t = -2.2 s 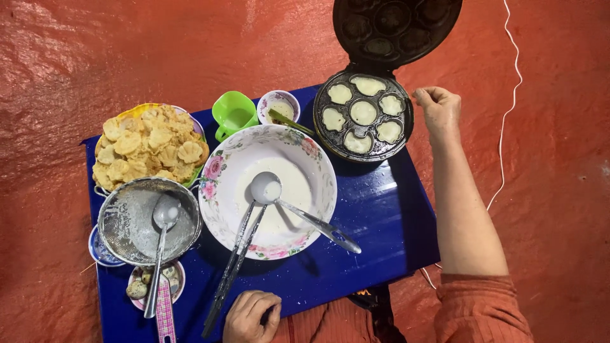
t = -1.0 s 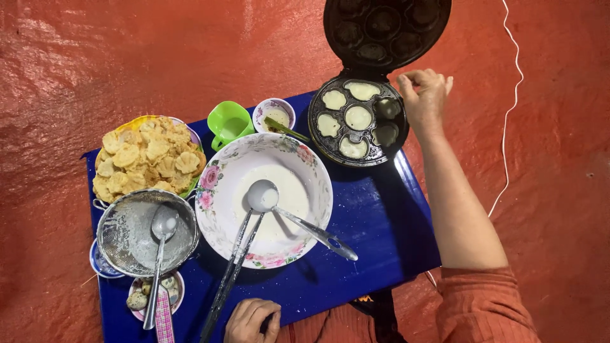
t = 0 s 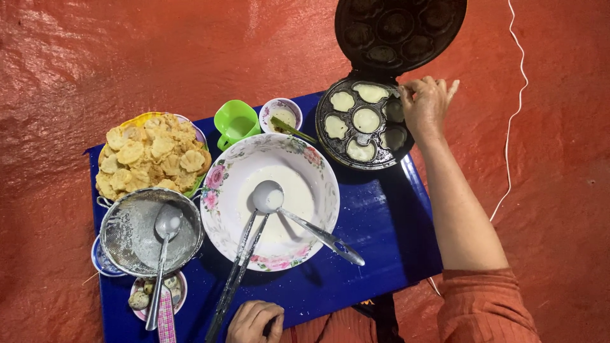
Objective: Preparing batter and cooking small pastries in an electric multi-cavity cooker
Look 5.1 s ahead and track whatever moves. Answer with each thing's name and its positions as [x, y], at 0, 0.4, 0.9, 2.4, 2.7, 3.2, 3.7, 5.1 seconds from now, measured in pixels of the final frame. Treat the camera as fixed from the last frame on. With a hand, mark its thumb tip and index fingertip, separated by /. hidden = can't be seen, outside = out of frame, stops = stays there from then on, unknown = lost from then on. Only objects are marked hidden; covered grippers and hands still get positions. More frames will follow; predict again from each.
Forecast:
thin wooden toothpick: [393, 88] [389, 87] [390, 79] hidden hidden hidden hidden [383, 110]
right hand: [399, 88]/[402, 87] [393, 84]/[398, 84] [401, 77]/[402, 81] [371, 87]/[376, 100] [379, 83]/[380, 100] [381, 90]/[378, 102] [379, 93]/[373, 99] [388, 111]/[393, 112]

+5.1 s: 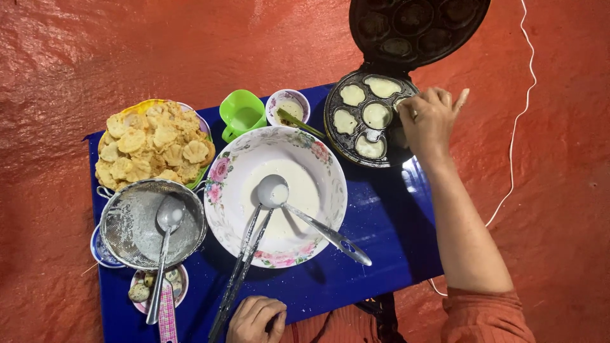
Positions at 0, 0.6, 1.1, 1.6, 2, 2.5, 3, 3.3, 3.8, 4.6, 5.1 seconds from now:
thin wooden toothpick: [393, 106] [390, 103] [396, 112] [389, 120] [384, 126] hidden hidden hidden [371, 95] hidden hidden
right hand: [398, 107]/[403, 108] [397, 102]/[400, 103] [407, 102]/[412, 108] [397, 108]/[407, 116] [391, 122]/[398, 123] [385, 109]/[387, 131] [380, 97]/[388, 106] [381, 79]/[385, 94] [378, 92]/[383, 97] [379, 83]/[385, 84] [369, 91]/[377, 98]

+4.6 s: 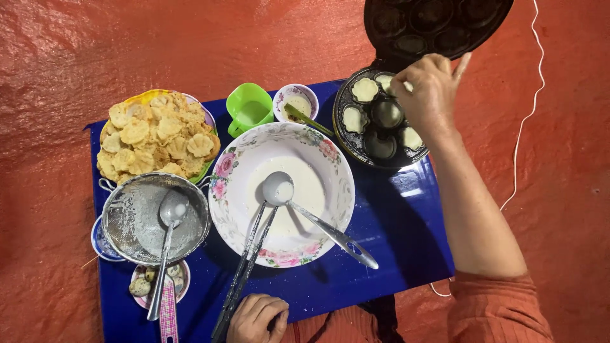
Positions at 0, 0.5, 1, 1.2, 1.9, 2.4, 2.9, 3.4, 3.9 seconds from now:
thin wooden toothpick: hidden hidden hidden hidden hidden [361, 110] [380, 110] [368, 131] [363, 131]
right hand: [392, 81]/[398, 83] [381, 90]/[389, 97] [389, 99]/[396, 106] [382, 106]/[392, 116] [380, 106]/[387, 121] [366, 109]/[374, 111] [383, 106]/[390, 106] [374, 122]/[380, 130] [372, 121]/[378, 135]

